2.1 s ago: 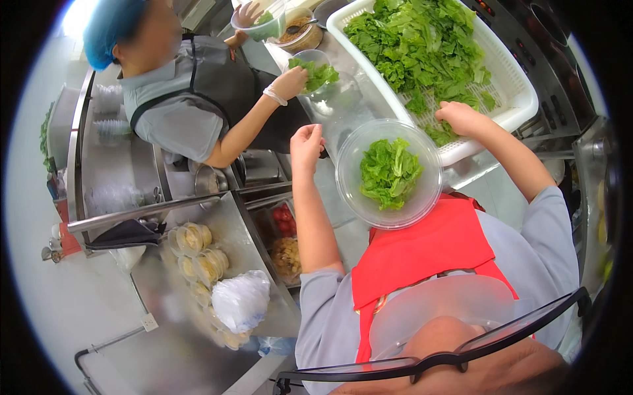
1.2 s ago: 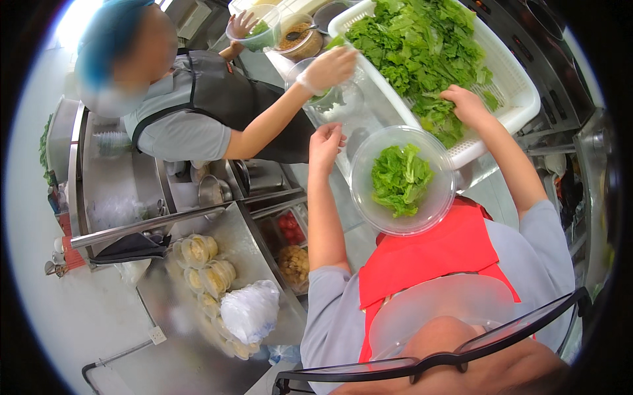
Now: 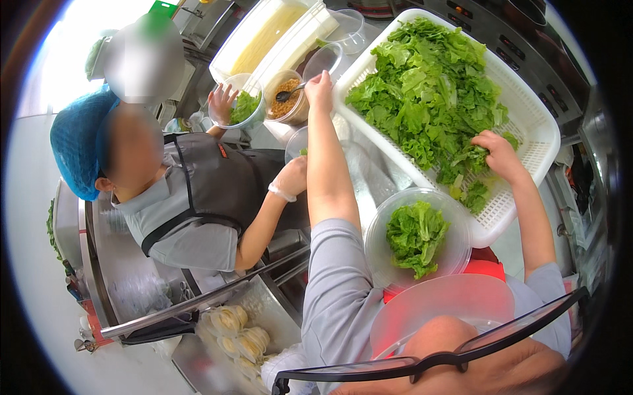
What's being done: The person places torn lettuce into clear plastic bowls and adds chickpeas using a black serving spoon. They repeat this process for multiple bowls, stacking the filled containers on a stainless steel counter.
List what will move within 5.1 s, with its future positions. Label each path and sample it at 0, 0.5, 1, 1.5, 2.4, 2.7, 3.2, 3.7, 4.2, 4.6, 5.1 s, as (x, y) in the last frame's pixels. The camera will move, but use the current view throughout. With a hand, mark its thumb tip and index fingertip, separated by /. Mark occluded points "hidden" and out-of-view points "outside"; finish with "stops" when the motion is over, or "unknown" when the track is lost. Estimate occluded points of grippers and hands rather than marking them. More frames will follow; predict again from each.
handful of torn lettuce: hidden hidden hidden (474, 152) (425, 288) (422, 264) (416, 259) stops
clear plastic bowl: (324, 63) (319, 69) (303, 131) (295, 137) (346, 249) stops
clear plastic bowl: (417, 239) (417, 239) (417, 239) (417, 239) (408, 208) (411, 211) (416, 223) (417, 234) (409, 240) (399, 242) (413, 265)
left hand: (325, 70)/(326, 74) (313, 63)/(311, 66) (286, 120)/(274, 130) (266, 152)/(259, 154) (374, 267)/(357, 251) (379, 267)/(361, 251) (378, 274)/(358, 259) (380, 273)/(360, 260) (372, 271)/(357, 253) (357, 266)/(349, 251) (372, 268)/(357, 264)
right hand: (491, 154)/(475, 143) (489, 157)/(471, 148) (485, 159)/(467, 151) (483, 149)/(467, 138) (448, 279)/(417, 284) (447, 273)/(433, 274) (454, 169)/(444, 160) (472, 168)/(458, 167) (465, 149)/(457, 141) (476, 155)/(456, 130) (470, 151)/(459, 139)

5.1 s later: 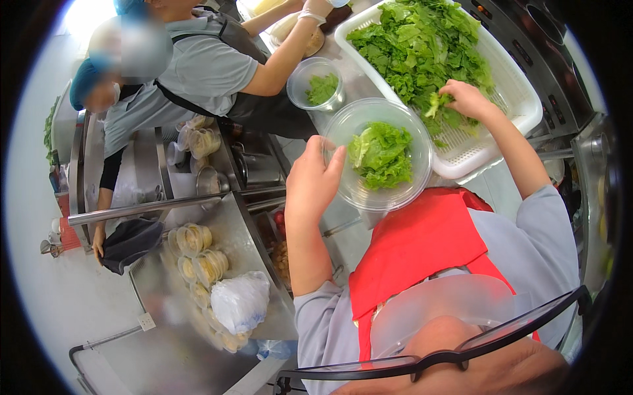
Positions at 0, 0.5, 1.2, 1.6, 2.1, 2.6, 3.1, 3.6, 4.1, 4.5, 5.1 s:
clear tub of chickpeas: (310, 41) (310, 41) (310, 41) (310, 41) (310, 41) (310, 41) (310, 34) (317, 59) (301, 51) (449, 33) (476, 142)
white basket of lettuce: (438, 75) (438, 75) (438, 75) (436, 69) (411, 36) (382, 6) (467, 73) stops
clear plastic bowl: (316, 85) (316, 85) (316, 85) (316, 85) (312, 103) (285, 95) (253, 152) (235, 170) (374, 142) (379, 161) (365, 152)
clear plastic bowl: hidden hidden hidden hidden hidden hidden (269, 179) (257, 185) hidden hidden hidden
clear plastic bowl: (377, 154) (369, 144) (369, 144) (369, 144) (369, 144) (369, 144) (369, 144) (369, 144) hidden hidden hidden
left hand: (338, 151)/(325, 151) (309, 107)/(312, 118) (306, 132)/(309, 133) (312, 141)/(308, 139) (318, 138)/(308, 134) (299, 154)/(291, 148) (263, 220)/(249, 210) (241, 242)/(225, 226) (317, 190)/(305, 169) (331, 176)/(308, 164) (256, 186)/(193, 200)
right hand: (451, 106)/(443, 93) (460, 113)/(460, 106) (469, 124)/(465, 114) (458, 141)/(460, 135) (425, 91)/(428, 88) (365, 51)/(362, 43) (312, 68)/(303, 50) (325, 77)/(329, 65) (330, 58)/(329, 44) (500, 66)/(510, 56) (487, 176)/(496, 163)

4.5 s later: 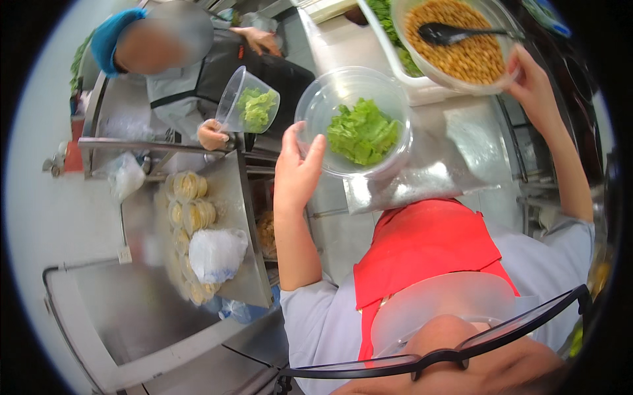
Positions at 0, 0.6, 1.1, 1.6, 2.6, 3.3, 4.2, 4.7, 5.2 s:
clear tub of chickpeas: (456, 41) (471, 154) stops
black serving spoon: (463, 34) (463, 34) (463, 34) (463, 34) (473, 158) (475, 150) (471, 148) (480, 165) (464, 159)
clear plastic bowl: (248, 103) (248, 103) (353, 110) (313, 94) (404, 164) (404, 164) hidden hidden hidden
clear plastic bowl: (354, 123) (350, 121) (350, 121) (350, 121) (350, 121) (352, 50) (405, 165) (405, 165) hidden
clear plastic bowl: hidden hidden hidden hidden hidden hidden (350, 58) (350, 48) (398, 166)
left hand: (319, 137)/(304, 126) (253, 129)/(199, 127) (315, 131)/(307, 118) (289, 171)/(275, 164) (349, 140)/(348, 134) (298, 47)/(295, 53) (344, 128)/(339, 131) (315, 74)/(322, 82) (367, 167)/(363, 176)
right hand: (499, 80)/(511, 72) (476, 190)/(487, 180) (394, 192)/(382, 172) (381, 155)/(372, 134) (478, 176)/(481, 180) (477, 173)/(481, 177) (476, 177)/(479, 178) (489, 180)/(486, 184) (483, 181)/(482, 182)

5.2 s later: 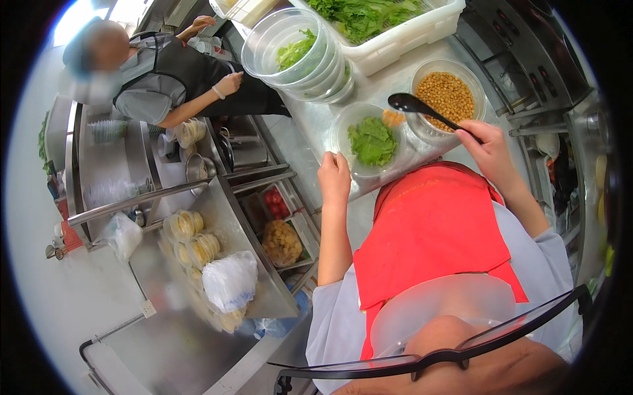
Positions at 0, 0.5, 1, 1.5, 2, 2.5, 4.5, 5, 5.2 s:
black serving spoon: (425, 111) (455, 123) (461, 102) (447, 126) (467, 106) (445, 91) (464, 95) (399, 94) (419, 92)
handful of torn lettuce: (296, 49) (292, 46) (363, 132) (373, 140) (373, 140) hidden hidden hidden hidden
clear plastic bowl: (288, 47) (285, 43) (352, 134) (369, 135) (369, 135) hidden hidden hidden hidden
clear plastic bowl: hidden hidden (295, 52) (295, 52) (284, 54) (365, 133) hidden hidden hidden
left hand: (338, 152)/(337, 162) (264, 61)/(273, 73) (311, 148)/(318, 158) (275, 81)/(285, 96) (263, 97)/(269, 106) (304, 105)/(306, 123) (265, 121)/(270, 124) (263, 133)/(267, 137) (265, 124)/(270, 127)
right hand: (463, 127)/(464, 129) (467, 129)/(470, 132) (484, 124)/(480, 129) (461, 133)/(469, 135) (487, 121)/(484, 127) (462, 120)/(466, 117) (487, 121)/(483, 128) (468, 104)/(462, 116) (477, 105)/(471, 115)

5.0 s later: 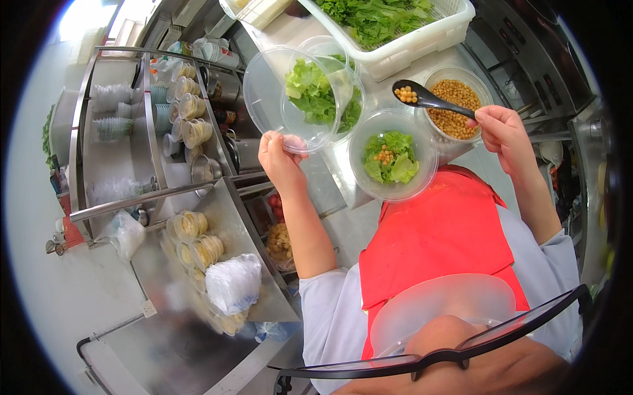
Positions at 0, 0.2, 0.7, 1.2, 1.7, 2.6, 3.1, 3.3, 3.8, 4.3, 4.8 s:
black serving spoon: (431, 101) (446, 98) (462, 91) (466, 93) (468, 92) (479, 111) (468, 117) (477, 108) (430, 118) (432, 113) (440, 106)
clear plastic bowl: (300, 98) (301, 92) (315, 74) (319, 70) (383, 154) (350, 162) (386, 147) stops
clear plastic bowl: hidden hidden hidden hidden (314, 49) (314, 49) (314, 49) (314, 49) (310, 49) (267, 44) (335, 154)
left hand: (277, 135)/(281, 138) (278, 125)/(284, 129) (289, 110)/(294, 116) (290, 100)/(290, 112) (331, 151)/(332, 157) (308, 172)/(312, 165) (316, 136)/(323, 147) (288, 104)/(302, 111) (305, 64)/(308, 74) (255, 89)/(257, 93) (286, 175)/(281, 186)
right hand: (480, 112)/(474, 124) (488, 113)/(482, 123) (501, 111)/(494, 121) (505, 115)/(498, 124) (508, 118)/(501, 126) (486, 132)/(492, 136) (485, 128)/(482, 135) (503, 123)/(498, 131) (487, 134)/(482, 145) (485, 134)/(479, 144) (497, 121)/(490, 133)

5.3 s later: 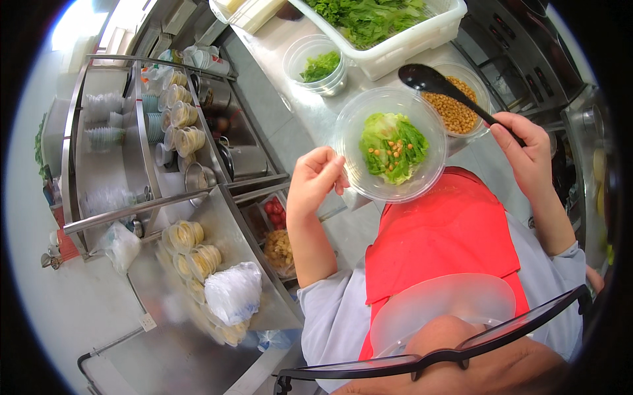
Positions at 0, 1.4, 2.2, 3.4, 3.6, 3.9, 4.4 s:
black serving spoon: (450, 91) (469, 66) (455, 119) (455, 75) (437, 77) (460, 80) (468, 119)
clear plastic bowl: (315, 65) (384, 149) (386, 145) hidden hidden hidden hidden
clear plastic bowl: hidden (314, 86) (302, 93) (393, 135) (401, 126) stops
clear plastic bowl: hidden hidden hidden (330, 83) (330, 83) (325, 84) (274, 40)
left hand: (334, 155)/(336, 171) (327, 158)/(328, 129) (294, 116)/(289, 111) (337, 138)/(336, 117) (307, 107)/(311, 105) (320, 104)/(312, 107) (248, 102)/(246, 76)
right hand: (495, 130)/(492, 123) (527, 102)/(516, 106) (470, 131)/(475, 132) (523, 100)/(516, 108) (505, 96)/(498, 109) (486, 104)/(488, 108) (487, 125)/(486, 134)

